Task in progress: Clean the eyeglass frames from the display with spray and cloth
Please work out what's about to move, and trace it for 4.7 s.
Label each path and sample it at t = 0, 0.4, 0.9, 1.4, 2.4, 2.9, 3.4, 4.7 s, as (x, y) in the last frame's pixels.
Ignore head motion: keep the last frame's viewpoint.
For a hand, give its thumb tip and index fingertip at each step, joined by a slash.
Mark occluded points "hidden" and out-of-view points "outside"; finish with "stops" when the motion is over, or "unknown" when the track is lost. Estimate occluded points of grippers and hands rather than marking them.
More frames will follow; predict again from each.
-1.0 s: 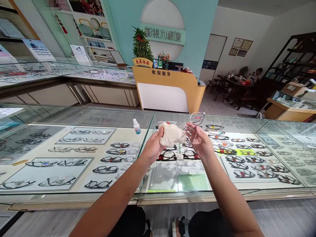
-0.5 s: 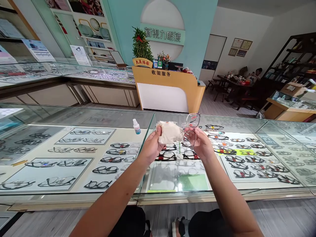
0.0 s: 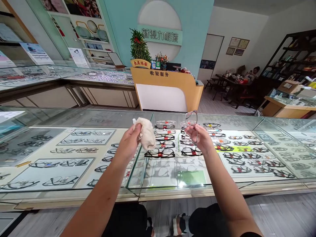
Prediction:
beige cleaning cloth: (146, 134) (114, 153) hidden hidden (106, 154) stops
clear-framed eyeglasses: (192, 126) (190, 130) (174, 132) (168, 118) (173, 91) stops
left hand: (141, 123)/(144, 125) (118, 142)/(117, 143) (136, 143)/(131, 129) (170, 127)/(162, 104) (167, 101)/(153, 80) (168, 101)/(153, 82) (166, 100)/(155, 83) (168, 102)/(154, 83)
right hand: (194, 126)/(192, 128) (192, 130)/(191, 133) (182, 134)/(183, 138) (180, 117)/(177, 123) (184, 101)/(190, 83) stops

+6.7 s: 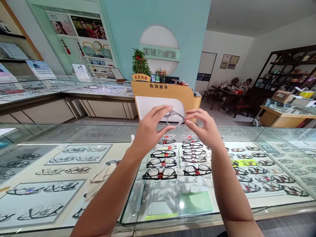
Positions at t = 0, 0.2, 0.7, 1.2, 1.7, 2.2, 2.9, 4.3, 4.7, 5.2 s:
clear-framed eyeglasses: (175, 118) (175, 118) (177, 124) (207, 127) (239, 172) (233, 176) (230, 175) stops
dark-framed eyeglasses: hidden hidden hidden hidden hidden hidden hidden (187, 148) (174, 154) (174, 155)
left hand: (176, 127)/(175, 107) (176, 130)/(176, 108) (175, 134)/(175, 111) (176, 131)/(170, 109) (161, 141)/(161, 138) (165, 145)/(164, 143) (165, 144)/(165, 143) (165, 144)/(165, 144) (175, 156)/(176, 151) (173, 153)/(172, 151)
right hand: (185, 122)/(184, 123) (185, 123)/(184, 127) (184, 127)/(182, 130) (213, 130)/(209, 130) (246, 174)/(247, 176) (237, 174)/(237, 175) (245, 174)/(243, 173) (192, 133)/(190, 142) (185, 142)/(186, 155) (182, 148)/(184, 151)

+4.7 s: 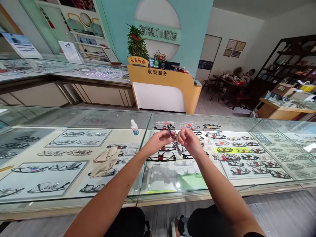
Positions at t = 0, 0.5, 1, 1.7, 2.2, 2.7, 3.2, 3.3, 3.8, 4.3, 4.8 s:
dark-framed eyeglasses: (174, 138) (174, 139) (173, 137) (175, 134) (177, 134) (179, 131) (179, 130) (182, 130) (194, 123) stops
small white spray bottle with blue label: (135, 128) (135, 128) (135, 128) (135, 128) (135, 128) (135, 128) (135, 128) (135, 128) (135, 128) (139, 127) (144, 125)
left hand: (174, 140)/(175, 136) (173, 137)/(172, 136) (171, 136)/(171, 135) (173, 138)/(171, 136) (157, 125)/(157, 125) (165, 131)/(166, 127) (170, 132)/(168, 135) (169, 131)/(167, 134) (159, 126)/(158, 129) unknown
right hand: (185, 127)/(185, 139) (182, 132)/(183, 136) (175, 137)/(176, 139) (177, 135)/(177, 137) (179, 137)/(181, 140) (182, 132)/(182, 134) (182, 131)/(181, 133) (185, 129)/(184, 131) (195, 126)/(194, 126) (197, 128)/(198, 126) (195, 126)/(194, 127)

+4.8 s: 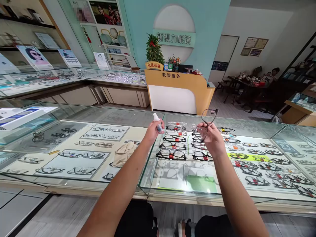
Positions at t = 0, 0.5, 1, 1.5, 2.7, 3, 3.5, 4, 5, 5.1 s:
beige cleaning cloth: (124, 155) (124, 155) (124, 155) (124, 155) (124, 155) (124, 155) (124, 155) (123, 156) (172, 130) (176, 128)
dark-framed eyeglasses: (206, 124) (190, 133) (187, 134) (190, 130) (193, 130) (193, 131) (191, 133) (191, 133) (195, 130) (196, 130)
small white spray bottle with blue label: (158, 123) (169, 130) (172, 132) (177, 136) (147, 125) stops
left hand: (161, 120)/(161, 122) (170, 124)/(172, 135) (175, 127)/(175, 136) (182, 135)/(177, 141) (152, 124)/(145, 120) (133, 132)/(134, 129) (125, 150)/(122, 152) (120, 149)/(116, 154) (171, 127)/(170, 122) (177, 124)/(172, 122)
right hand: (207, 126)/(206, 127) (189, 134)/(190, 136) (185, 137)/(185, 139) (192, 131)/(192, 134) (194, 132)/(196, 133) (195, 132)/(196, 133) (194, 133)/(195, 135) (193, 134)/(195, 135) (198, 131)/(199, 133) (198, 131)/(199, 133)

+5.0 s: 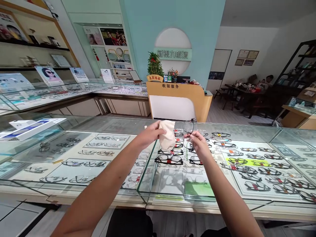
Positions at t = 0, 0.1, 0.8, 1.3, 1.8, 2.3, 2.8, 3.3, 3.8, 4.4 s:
beige cleaning cloth: (167, 134) (170, 132) (173, 127) (176, 131) (175, 132) (175, 131) (172, 133) (172, 133) (183, 142) (182, 142)
dark-framed eyeglasses: (188, 134) (189, 134) (183, 136) (180, 137) (178, 139) (180, 137) (178, 139) (178, 139) (187, 133) (186, 134)
left hand: (167, 132)/(166, 127) (172, 129)/(168, 128) (175, 131)/(176, 135) (179, 135)/(179, 134) (180, 136)/(178, 136) (178, 135)/(179, 133) (174, 131)/(176, 136) (173, 129)/(176, 136) (184, 138)/(186, 145) (189, 146)/(187, 139)
right hand: (191, 135)/(192, 137) (191, 135)/(192, 136) (183, 137)/(185, 140) (181, 140)/(182, 144) (178, 143)/(177, 144) (181, 139)/(181, 143) (180, 140)/(180, 145) (181, 140)/(181, 145) (189, 134)/(188, 137) (187, 136)/(186, 138)

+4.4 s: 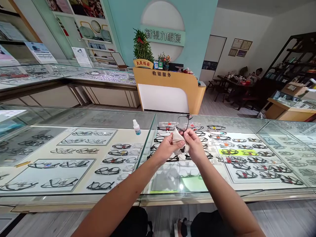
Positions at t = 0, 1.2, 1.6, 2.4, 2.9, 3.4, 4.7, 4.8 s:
beige cleaning cloth: (179, 140) (179, 140) (180, 140) (175, 137) (178, 139) (169, 131) hidden hidden
dark-framed eyeglasses: (183, 130) (183, 130) (186, 129) (183, 129) (184, 129) (196, 124) (178, 116) (180, 112)
left hand: (187, 144)/(184, 136) (186, 141)/(184, 133) (184, 142)/(185, 137) (183, 137)/(183, 135) (185, 141)/(183, 136) (170, 126)/(173, 128) (177, 132)/(167, 101) (183, 126)/(175, 99)
right hand: (184, 133)/(183, 136) (185, 132)/(185, 136) (188, 131)/(187, 134) (184, 133)/(184, 135) (186, 133)/(185, 134) (199, 126)/(196, 127) (192, 115)/(189, 120) (192, 111)/(188, 116)

